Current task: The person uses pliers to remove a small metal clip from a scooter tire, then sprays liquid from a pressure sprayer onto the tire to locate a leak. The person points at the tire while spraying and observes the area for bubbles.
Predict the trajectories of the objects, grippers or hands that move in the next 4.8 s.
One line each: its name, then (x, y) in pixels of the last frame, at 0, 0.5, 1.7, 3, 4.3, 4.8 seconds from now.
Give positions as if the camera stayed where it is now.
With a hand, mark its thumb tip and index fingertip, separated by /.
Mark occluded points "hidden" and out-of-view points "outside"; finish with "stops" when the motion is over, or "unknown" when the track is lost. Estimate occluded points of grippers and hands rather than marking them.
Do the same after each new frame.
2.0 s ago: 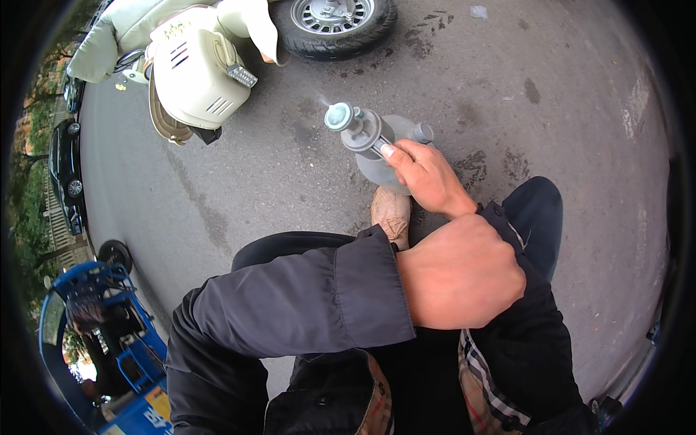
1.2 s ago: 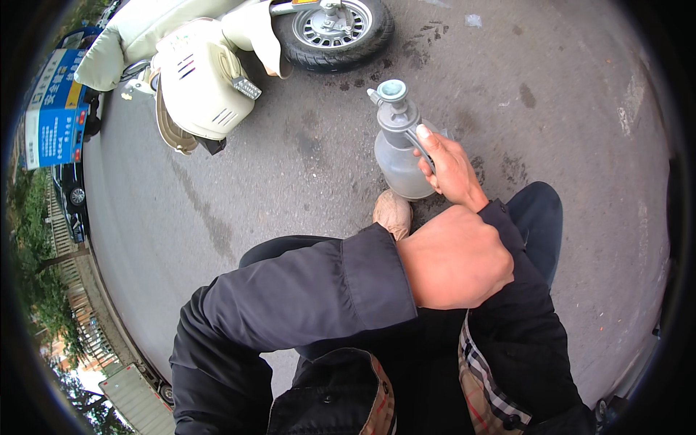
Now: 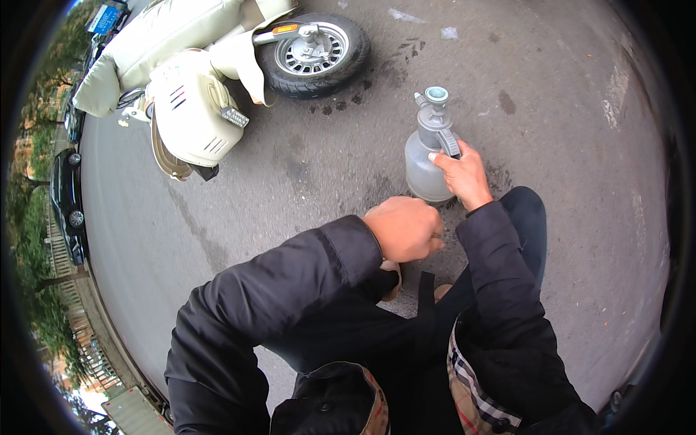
grey pressure sprayer bottle: (433, 156) (443, 162) (441, 165) (436, 176) (383, 181) (402, 189)
left hand: (433, 246)/(420, 240) (333, 168)/(327, 161) (309, 126)/(311, 118) (334, 151)/(333, 145) (366, 219)/(377, 207) (360, 215)/(357, 207)
right hand: (434, 154)/(437, 151) (452, 171)/(455, 173) (452, 176)/(458, 181) (444, 173)/(443, 186) (398, 186)/(402, 200) (419, 180)/(420, 198)

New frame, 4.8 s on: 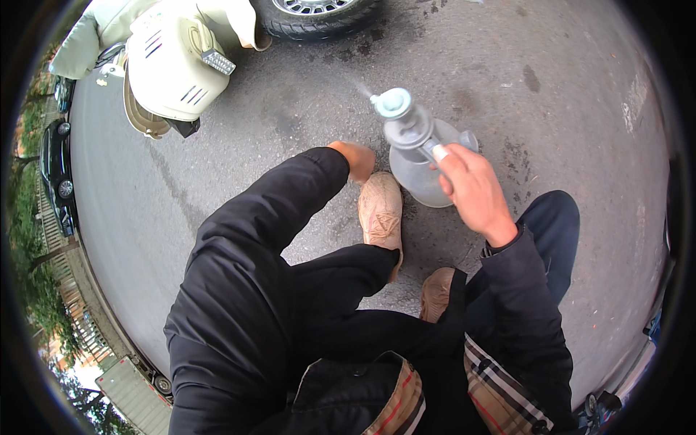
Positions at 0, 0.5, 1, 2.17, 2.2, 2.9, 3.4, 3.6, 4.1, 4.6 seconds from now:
grey pressure sprayer bottle: (421, 156) (461, 147) stops
left hand: (359, 180)/(356, 172) (365, 172)/(361, 163) (367, 166)/(362, 159) (326, 75)/(316, 63) (324, 73)/(314, 61) (326, 71)/(320, 65) (347, 73)/(341, 66) (345, 74)/(339, 66) (335, 65)/(330, 63) (349, 69)/(343, 63)
right hand: (444, 147)/(440, 169) (498, 129)/(478, 154) (475, 141)/(470, 158) (466, 156)/(469, 154) stops

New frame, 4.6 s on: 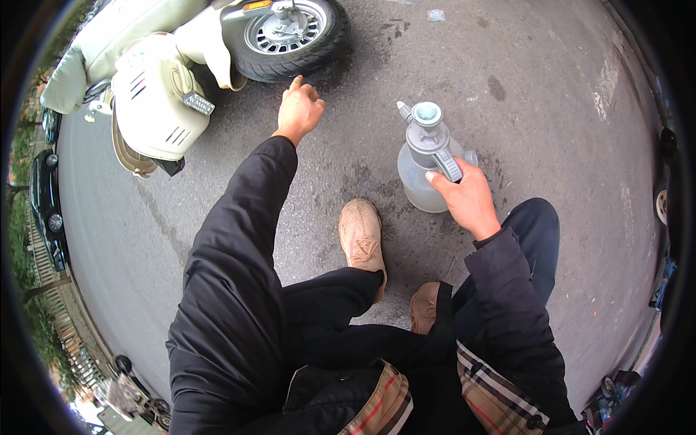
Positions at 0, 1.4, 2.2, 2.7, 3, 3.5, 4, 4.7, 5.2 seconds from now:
grey pressure sprayer bottle: (428, 166) (427, 168) (393, 172) (361, 171) (356, 169) (377, 175) (401, 173) (423, 156) (428, 155)
left hand: (320, 103)/(314, 97) (344, 220)/(339, 210) (358, 241)/(357, 231) (356, 243)/(356, 231) (355, 242)/(361, 229) (355, 243)/(356, 233) (356, 245)/(354, 234) (356, 245)/(353, 231) (351, 183)/(343, 175)
right hand: (433, 174)/(433, 168) (432, 164)/(433, 172) (415, 169)/(414, 192) (375, 177)/(382, 192) (373, 180)/(384, 193) (388, 179)/(399, 192) (422, 159)/(414, 181) (425, 168)/(430, 167) (433, 165)/(435, 163)

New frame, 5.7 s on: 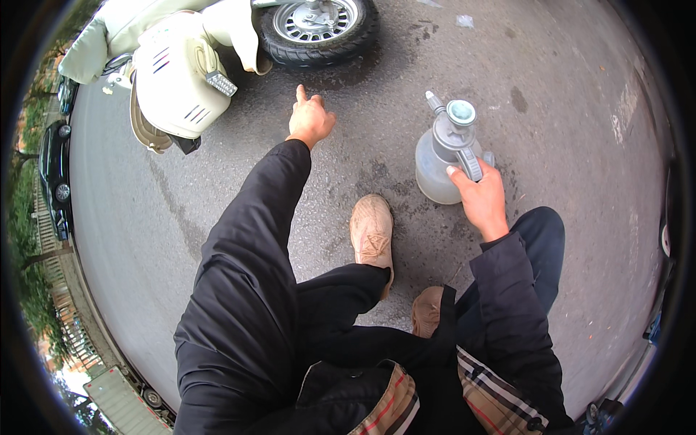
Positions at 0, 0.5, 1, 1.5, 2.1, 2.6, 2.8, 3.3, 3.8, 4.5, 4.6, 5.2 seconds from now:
left hand: (330, 116)/(320, 106) (320, 99)/(310, 91) (322, 93)/(312, 85) (334, 93)/(326, 86) (352, 96)/(343, 87) (342, 100)/(331, 89) (339, 95)/(327, 87) (345, 95)/(335, 85) (347, 99)/(339, 90) (317, 87)/(310, 84) (310, 92)/(304, 89) (342, 98)/(336, 94)

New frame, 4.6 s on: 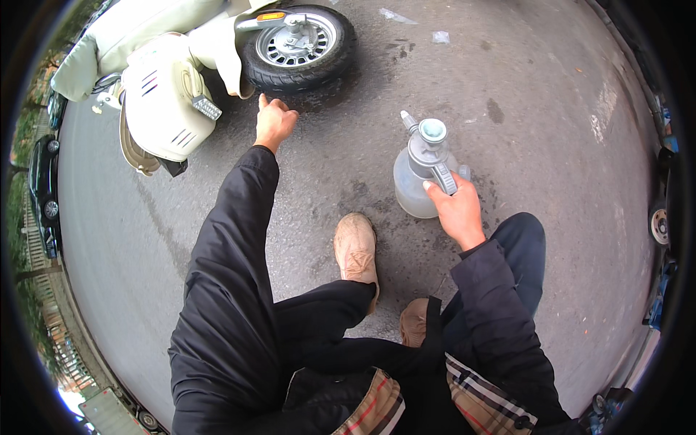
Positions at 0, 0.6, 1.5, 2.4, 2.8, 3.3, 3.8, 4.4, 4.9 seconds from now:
left hand: (292, 115)/(286, 112) (322, 120)/(317, 116) (327, 116)/(321, 111) (319, 116)/(309, 107) (323, 121)/(314, 110) (324, 117)/(313, 110) stops

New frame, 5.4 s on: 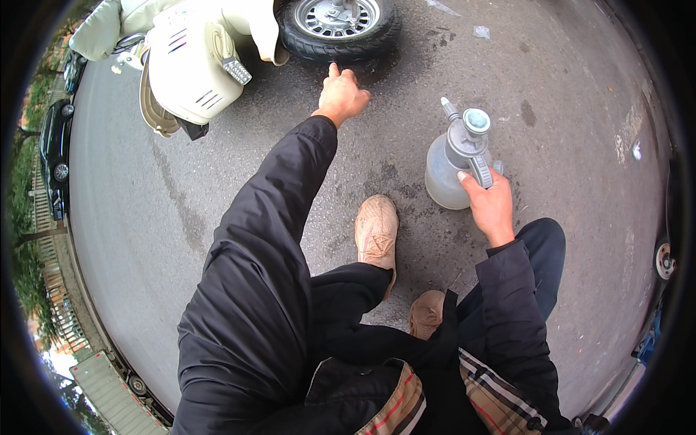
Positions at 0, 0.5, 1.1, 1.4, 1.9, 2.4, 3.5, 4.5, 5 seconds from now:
left hand: (364, 95)/(350, 81) (361, 96)/(348, 88) (363, 115)/(356, 109) (366, 115)/(360, 108) (363, 111)/(365, 108) (362, 110)/(365, 109) (371, 125)/(365, 117) (355, 96)/(349, 88) (338, 95)/(333, 83)

